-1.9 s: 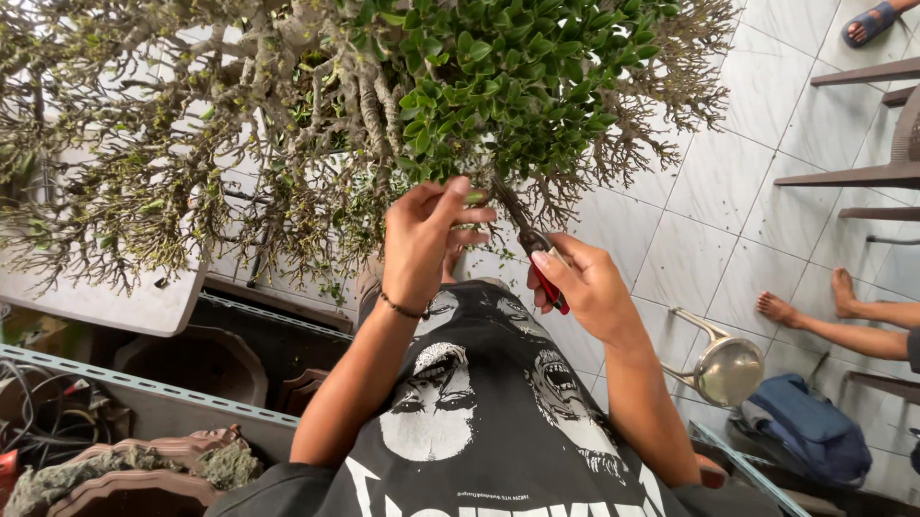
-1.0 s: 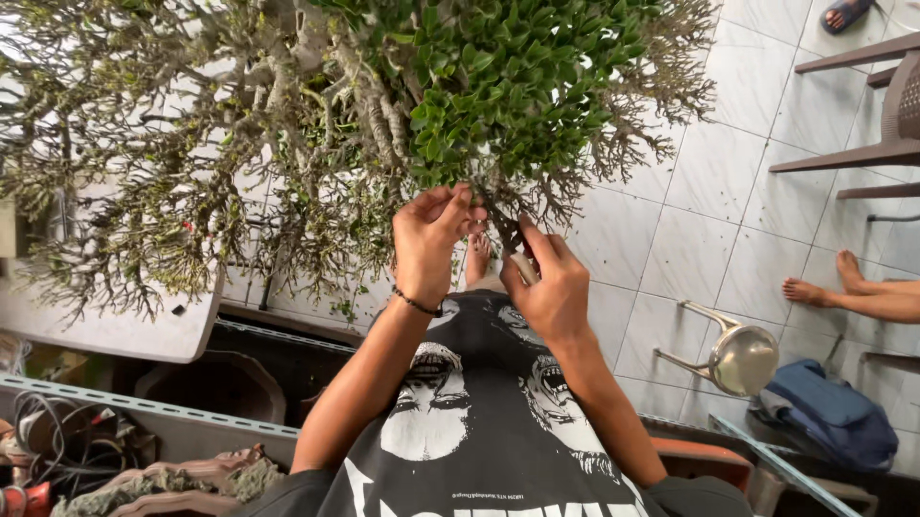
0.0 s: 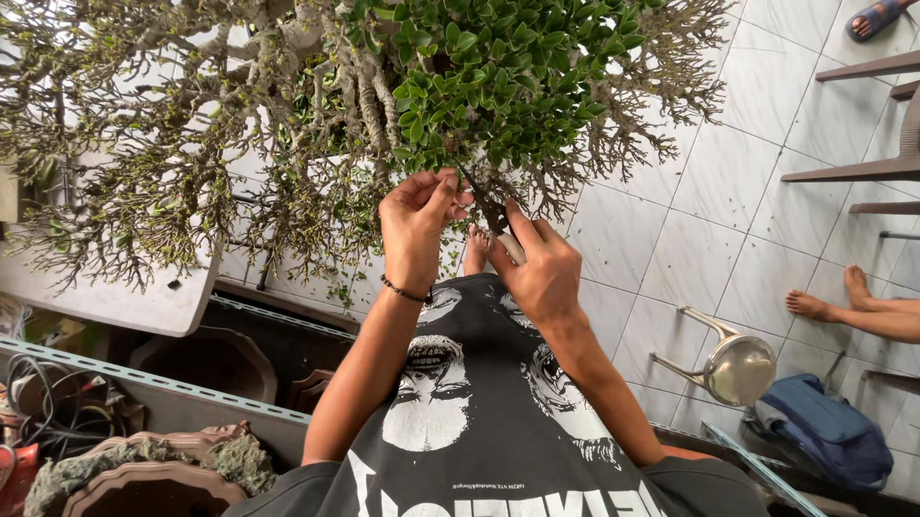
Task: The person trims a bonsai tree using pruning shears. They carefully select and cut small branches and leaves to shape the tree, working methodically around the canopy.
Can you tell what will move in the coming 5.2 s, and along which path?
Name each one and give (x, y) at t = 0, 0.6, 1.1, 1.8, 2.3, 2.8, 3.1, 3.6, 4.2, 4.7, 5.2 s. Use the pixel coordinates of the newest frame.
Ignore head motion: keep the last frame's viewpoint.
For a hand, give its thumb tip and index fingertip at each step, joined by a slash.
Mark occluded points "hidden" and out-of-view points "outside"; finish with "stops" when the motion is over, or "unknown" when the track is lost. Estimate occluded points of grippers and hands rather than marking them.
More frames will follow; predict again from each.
red and white handled pruning shears: (496, 220) (505, 224) (514, 221) (496, 226) (479, 228) (467, 216) (467, 213) (483, 212) (486, 204) (488, 200) (494, 208)
left hand: (455, 180)/(455, 174) (460, 180)/(460, 174) (454, 183)/(454, 177) (440, 181)/(409, 159) (433, 168)/(421, 144) (435, 170)/(418, 147) (436, 173)/(417, 148) (434, 166)/(419, 144) (433, 167)/(419, 145) (428, 174)/(417, 149) (423, 168)/(415, 145)
right hand: (490, 236)/(508, 204) (512, 238)/(520, 198) (509, 236)/(513, 209) (497, 238)/(488, 242) (478, 237)/(469, 266) (456, 224)/(454, 256) (465, 221)/(460, 254) (485, 231)/(494, 199) (489, 225)/(498, 191) (495, 223)/(503, 187) (496, 231)/(502, 205)

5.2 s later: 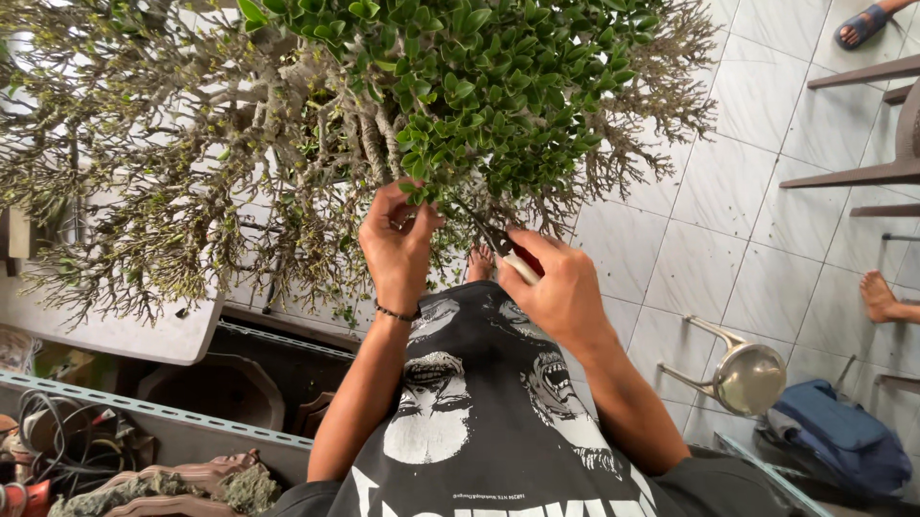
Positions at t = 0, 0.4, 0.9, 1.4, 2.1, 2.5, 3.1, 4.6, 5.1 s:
red and white handled pruning shears: (497, 241) (496, 241) (498, 244) (494, 240) (473, 253) (476, 252) (473, 261) (472, 259) (481, 262)
right hand: (500, 263)/(505, 237) (491, 256)/(492, 237) (496, 258)/(493, 243) (489, 253)/(486, 245) (471, 262)/(462, 279) (477, 259)/(470, 276) (488, 266)/(468, 287) (478, 269)/(465, 279) (476, 273)/(482, 257)

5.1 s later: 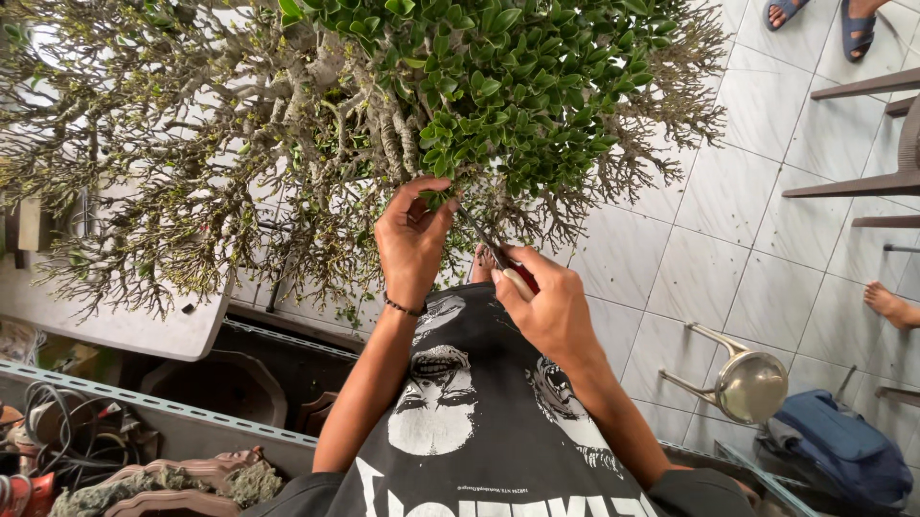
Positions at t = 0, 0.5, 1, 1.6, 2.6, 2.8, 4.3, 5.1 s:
red and white handled pruning shears: (500, 258) (501, 248) (493, 249) (489, 247) (477, 245) (476, 242) (478, 244) (483, 258)
left hand: (447, 207)/(443, 188) (445, 203)/(441, 185) (442, 195)/(441, 186) (442, 197)/(444, 187) (419, 189)/(431, 183) (417, 186)/(430, 184) (415, 194)/(420, 181) (418, 195)/(425, 188)
right hand: (496, 268)/(501, 253) (500, 259)/(507, 237) (491, 258)/(489, 241) (483, 257)/(482, 249) (489, 252)/(471, 265) (497, 238)/(468, 270) (491, 245)/(476, 279) (482, 266)/(477, 285)

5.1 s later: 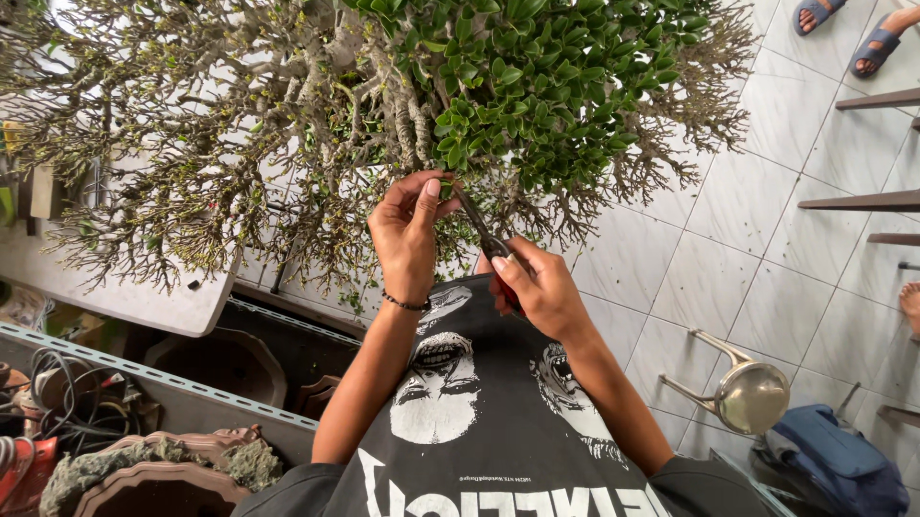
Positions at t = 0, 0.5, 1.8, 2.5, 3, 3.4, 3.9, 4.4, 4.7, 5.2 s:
red and white handled pruning shears: (494, 250) (487, 245) (625, 254) (504, 230) (519, 222) (511, 227) (512, 216) (517, 210) stops
left hand: (433, 182)/(440, 175) (434, 185)/(443, 180) (440, 187)/(443, 175) (442, 187)/(446, 176) (462, 178)/(448, 150) (447, 173)/(450, 157) stops
right hand: (494, 258)/(487, 277) (485, 254)/(482, 274) (595, 275)/(597, 247) (504, 248)/(493, 217) (529, 241)/(525, 206) (499, 245)/(499, 267) (502, 239)/(498, 219) (517, 233)/(507, 207) stops

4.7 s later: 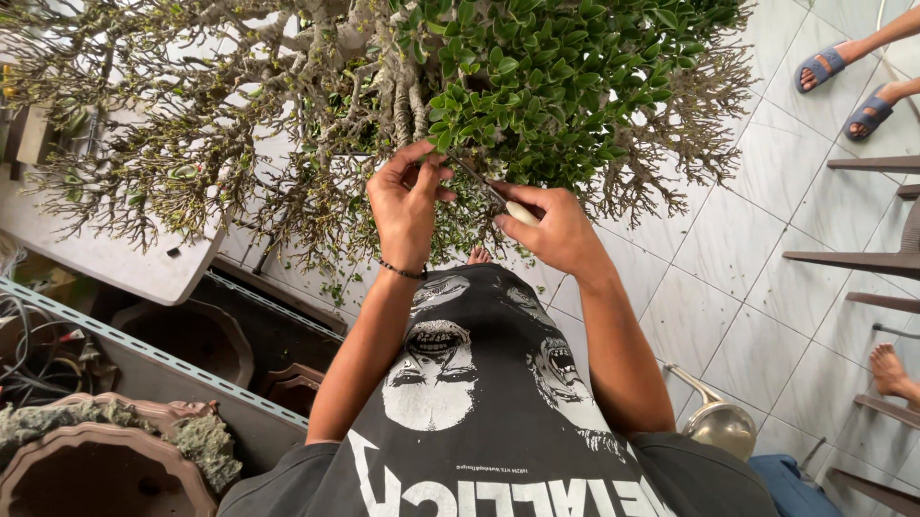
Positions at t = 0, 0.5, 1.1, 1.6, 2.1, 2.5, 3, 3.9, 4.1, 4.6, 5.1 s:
red and white handled pruning shears: (502, 203) (502, 197) (503, 204) (499, 209) (488, 228) (471, 223) (474, 229) (521, 171) (519, 169) (570, 220) (547, 192)
left hand: (434, 161)/(441, 144) (431, 160)/(439, 141) (431, 159)/(439, 143) (432, 160)/(439, 138) (436, 149)/(440, 140) (442, 156)/(443, 150) (438, 152)/(436, 133) (461, 169)/(462, 146) (459, 168)/(458, 144) (434, 195)/(435, 176) (477, 232)/(495, 222)
right hand: (499, 226)/(494, 198) (500, 220)/(492, 196) (501, 227)/(497, 194) (495, 223)/(493, 198) (479, 247)/(476, 251) (455, 235)/(452, 242) (456, 248)/(450, 237) (555, 189)/(540, 145) (550, 190)/(537, 154) (560, 244)/(570, 206) (557, 215)/(553, 168)

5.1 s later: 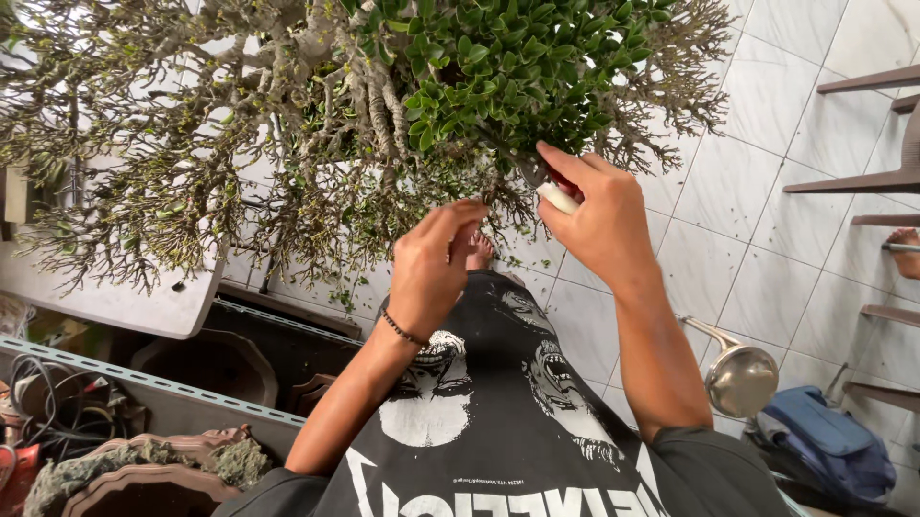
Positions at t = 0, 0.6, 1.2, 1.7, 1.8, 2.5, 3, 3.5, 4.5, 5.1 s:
red and white handled pruning shears: (538, 175) (535, 193) (503, 197) (488, 207) (485, 206) (482, 208) (483, 198) (501, 203) (493, 182) (511, 189)
left hand: (474, 226)/(490, 214) (472, 148)/(463, 129) (451, 140)/(451, 127) (448, 140)/(452, 130) (448, 141)/(451, 131) (433, 136)/(435, 120) (426, 135)/(432, 121) (427, 137)/(431, 120) (427, 134)/(430, 128) (430, 137)/(434, 132)
right hand: (552, 197)/(540, 150) (530, 220)/(526, 225) (497, 215)/(494, 224) (480, 217)/(469, 233) (479, 215)/(464, 228) (478, 224)/(466, 229) (477, 210)/(468, 217) (491, 211)/(494, 193) (486, 201)/(481, 209) (498, 201)/(502, 177)

